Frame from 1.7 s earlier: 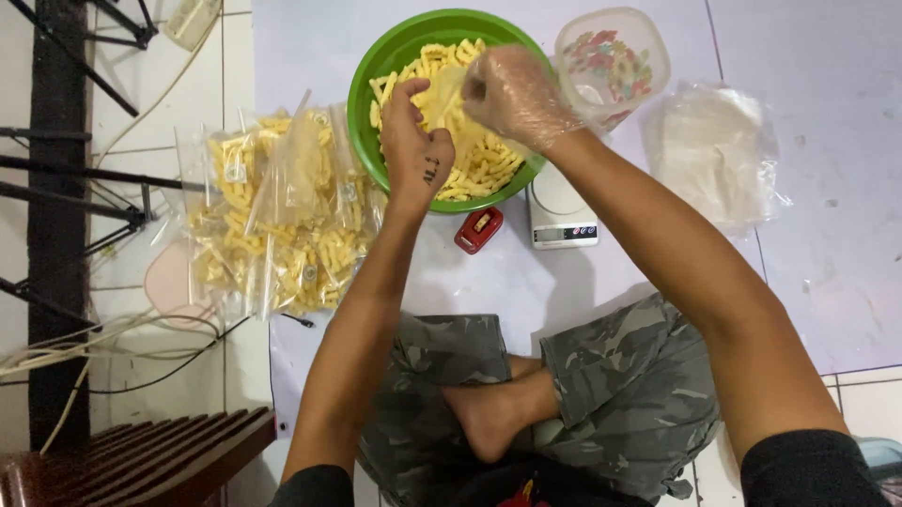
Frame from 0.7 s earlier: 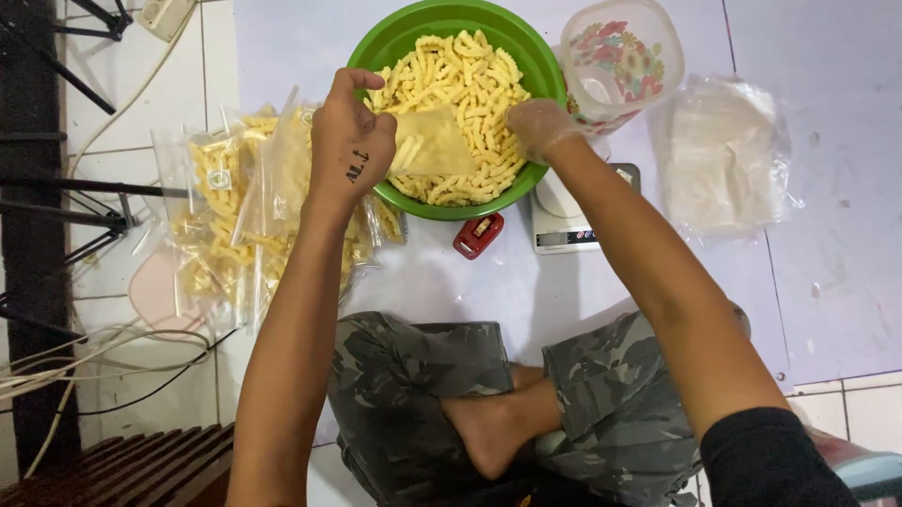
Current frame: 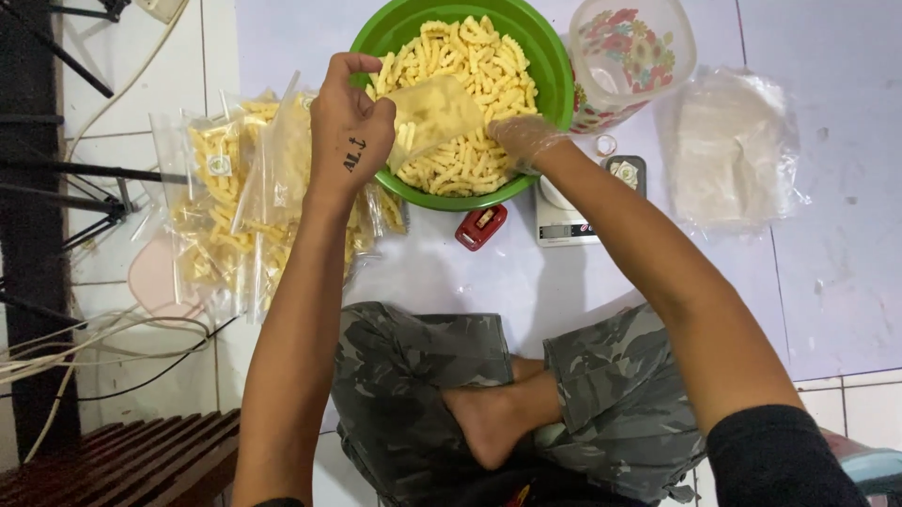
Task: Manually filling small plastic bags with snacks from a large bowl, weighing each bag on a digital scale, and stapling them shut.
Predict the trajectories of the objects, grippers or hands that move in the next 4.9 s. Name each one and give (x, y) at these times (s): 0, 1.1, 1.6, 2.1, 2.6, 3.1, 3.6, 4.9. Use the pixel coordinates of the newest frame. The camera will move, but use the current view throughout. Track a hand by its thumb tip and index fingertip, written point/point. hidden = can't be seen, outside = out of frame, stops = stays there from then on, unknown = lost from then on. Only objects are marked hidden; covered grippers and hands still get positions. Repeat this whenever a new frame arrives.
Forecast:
small clear plastic snack bag: (430, 117) (426, 114) (407, 83) (402, 93) (394, 93) (396, 93) (395, 93) (416, 116)
handful of yellow snack sticks: hidden (469, 87) (428, 55) hidden hidden hidden hidden hidden
left hand: (376, 107)/(376, 67) (397, 107)/(394, 68) (383, 105)/(379, 69) (382, 104)/(379, 66) (352, 110)/(348, 74) (354, 109)/(352, 74) (356, 108)/(354, 76) (381, 111)/(378, 77)
right hand: (515, 175)/(503, 143) (459, 131)/(483, 137) (440, 82)/(450, 87) (423, 103)/(411, 85) (452, 125)/(467, 138) (461, 66)/(480, 95) (495, 76)/(503, 56) (460, 99)/(462, 92)

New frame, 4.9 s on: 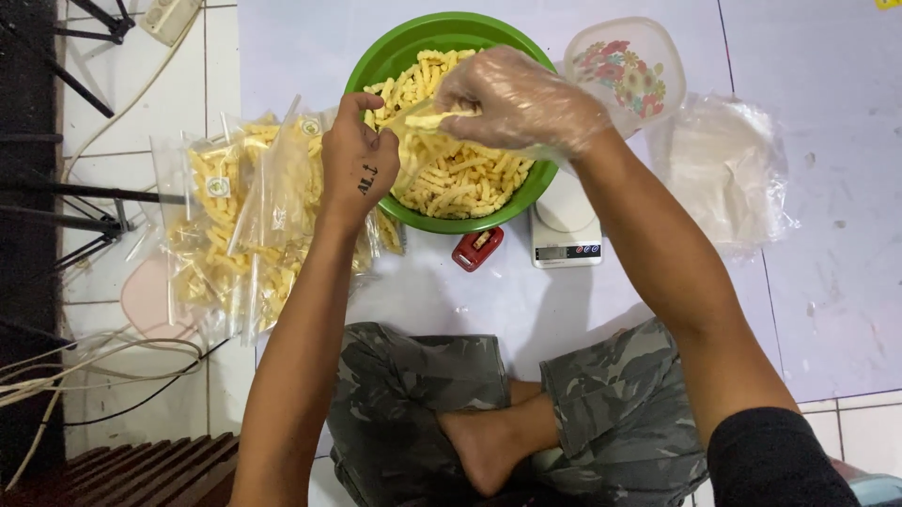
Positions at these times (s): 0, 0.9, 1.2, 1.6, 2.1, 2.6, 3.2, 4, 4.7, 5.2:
small clear plastic snack bag: (414, 141) (391, 123) (395, 126) (394, 132) (398, 131) (396, 130) (449, 152) (529, 279) (556, 295) (545, 305)
handful of yellow snack sticks: hidden hidden hidden hidden hidden (453, 153) (470, 128) (517, 214) (587, 268) (573, 294)
left hand: (381, 136)/(378, 103) (349, 142)/(346, 108) (354, 143)/(349, 110) (354, 147)/(351, 115) (358, 150)/(354, 116) (355, 146)/(353, 114) (418, 157)/(417, 121) (519, 279)/(527, 241) (540, 299)/(523, 252) (526, 284)/(506, 230)
right hand: (458, 125)/(460, 118) (484, 126)/(490, 136) (464, 141)/(459, 143) (477, 143)/(477, 137) (454, 193)/(467, 187) (449, 177)/(446, 151) (476, 156)/(499, 151) (518, 237)/(543, 219) (578, 243)/(562, 232) (600, 291)/(576, 286)

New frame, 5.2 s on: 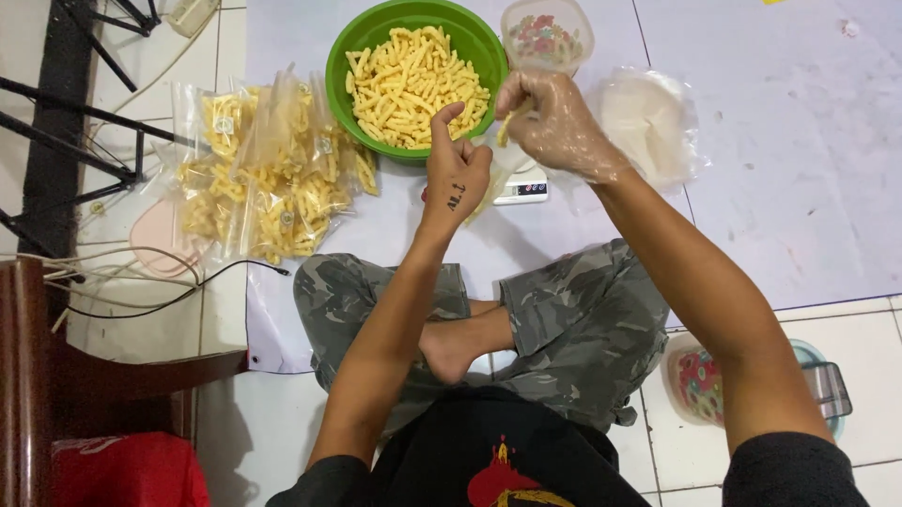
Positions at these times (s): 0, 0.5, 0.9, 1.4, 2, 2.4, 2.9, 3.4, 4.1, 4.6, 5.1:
small clear plastic snack bag: (496, 172) (500, 182) (499, 179) (509, 183) (518, 173) (525, 177) (529, 150) (515, 160) (515, 159) (522, 151) (522, 210)
handful of yellow snack sticks: (505, 128) (521, 152) hidden hidden hidden hidden hidden hidden hidden hidden hidden
left hand: (479, 152)/(459, 106) (488, 154)/(488, 112) (485, 163)/(507, 112) (478, 163)/(477, 152) (468, 178)/(465, 168) (483, 185)/(475, 180) (496, 170)/(493, 164) (494, 210)/(475, 194) (488, 224)/(467, 203) (474, 221)/(458, 209) (509, 220)/(519, 212)
right hand: (525, 126)/(504, 118) (530, 156)/(527, 144) (535, 142)/(530, 96) (548, 172)/(539, 166) (568, 159)/(570, 161) (558, 155)/(567, 156) (567, 150)/(564, 160) (528, 205)/(545, 181) (523, 220)/(538, 181) (550, 149)/(547, 151) (555, 160)/(557, 139)

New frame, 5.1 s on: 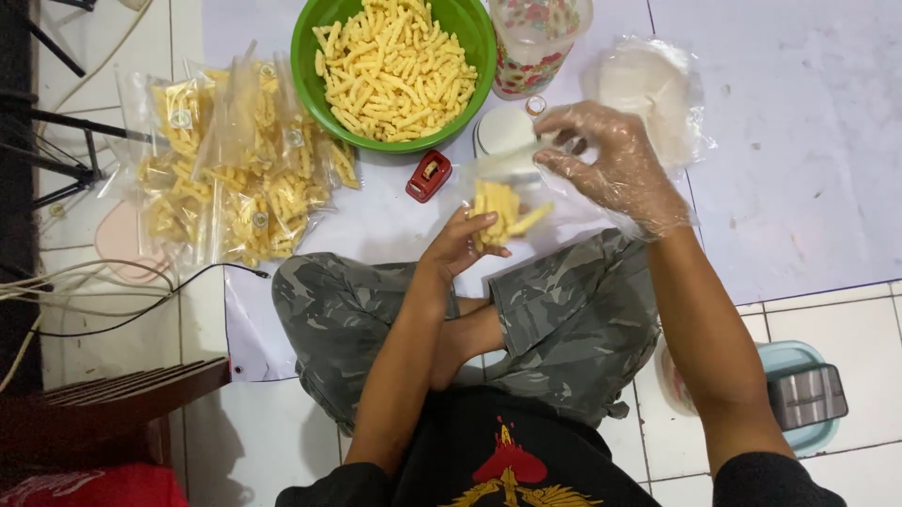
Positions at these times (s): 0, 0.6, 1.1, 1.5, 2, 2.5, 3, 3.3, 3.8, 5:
small clear plastic snack bag: (507, 206) (468, 213) (458, 206) (457, 207) (406, 263) (401, 216) (466, 229) (492, 229) (512, 190) (505, 133)
single yellow snack stick: hidden hidden (489, 207) (493, 197) (460, 78) hidden hidden hidden hidden hidden
left hand: (494, 216)/(505, 204) (469, 240)/(480, 196) (447, 226)/(454, 194) (438, 218)/(453, 188) (379, 266)/(402, 249) (397, 227)/(403, 204) (471, 232)/(469, 224) (473, 223)/(473, 227) (494, 180)/(489, 200) (466, 198)/(444, 190)
right hand: (539, 157)/(541, 133) (506, 223)/(506, 207) (495, 200)/(495, 186) (509, 181)/(513, 166) (477, 61)/(479, 87) (439, 260)/(432, 171) (492, 205)/(523, 153) (541, 184)/(532, 173) (552, 158)/(572, 157) (569, 126)/(576, 151)

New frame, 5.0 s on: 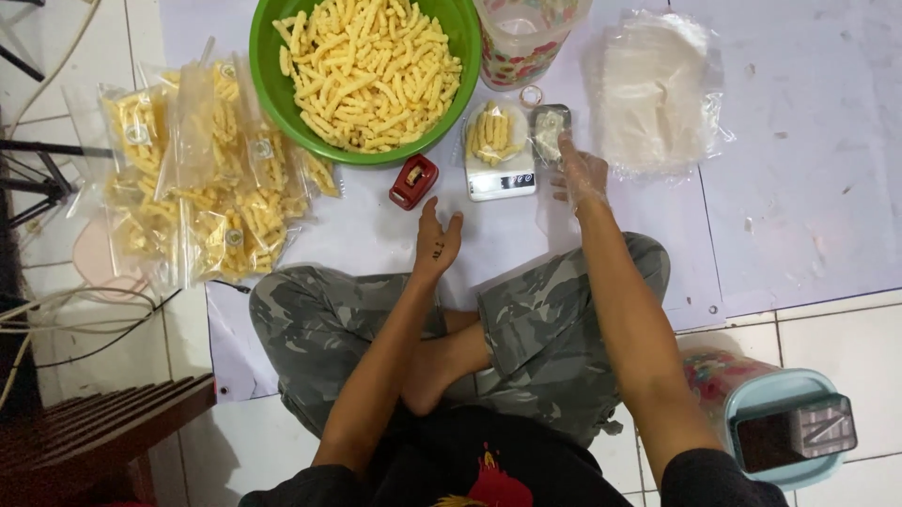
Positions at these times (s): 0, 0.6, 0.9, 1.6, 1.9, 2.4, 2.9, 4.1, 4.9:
small clear plastic snack bag: (496, 135) (496, 135) (512, 152) (504, 370) (496, 297) (446, 258) (438, 242) (444, 299) (434, 273)
left hand: (456, 208)/(435, 197) (442, 235)/(422, 225) (442, 245)/(425, 235) (432, 401)/(501, 292) (464, 354)/(453, 262) (412, 297)/(392, 232) (359, 277)/(346, 222) (487, 351)/(431, 286) (321, 284)/(368, 272)
right hand: (562, 131)/(572, 155) (561, 160)/(562, 155) (536, 143)/(538, 137) (524, 427)/(505, 423) (554, 396)/(573, 322) (440, 327)/(450, 295) (481, 261)/(494, 259) (468, 318)/(463, 295) (502, 278)/(471, 236)

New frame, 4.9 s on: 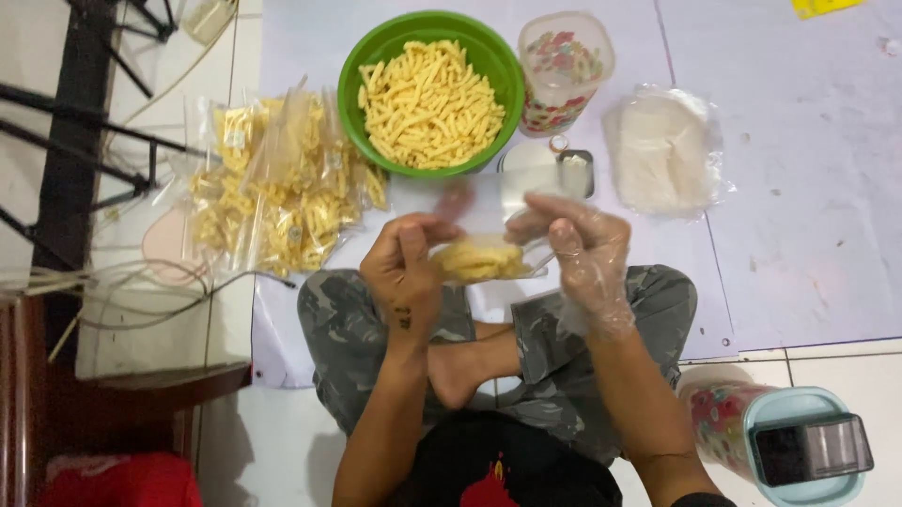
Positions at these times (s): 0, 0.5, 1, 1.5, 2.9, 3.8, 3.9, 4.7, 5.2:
small clear plastic snack bag: (483, 242) (492, 215) (495, 207) (500, 182) (485, 245) (484, 240) (483, 239) (485, 237) (501, 250)
left hand: (405, 223)/(438, 223) (454, 214)/(468, 214) (472, 214)/(466, 187) (474, 168)/(479, 160) (444, 225)/(458, 218) (449, 223)/(452, 211) (447, 221)/(455, 209) (451, 216)/(454, 209) (496, 229)/(499, 222)
right hand: (553, 221)/(524, 198) (580, 171)/(557, 175) (561, 174)/(550, 171) (591, 149)/(589, 121) (531, 221)/(526, 212) (523, 220)/(527, 210) (527, 218)/(527, 208) (528, 214)/(526, 206) (515, 231)/(514, 223)

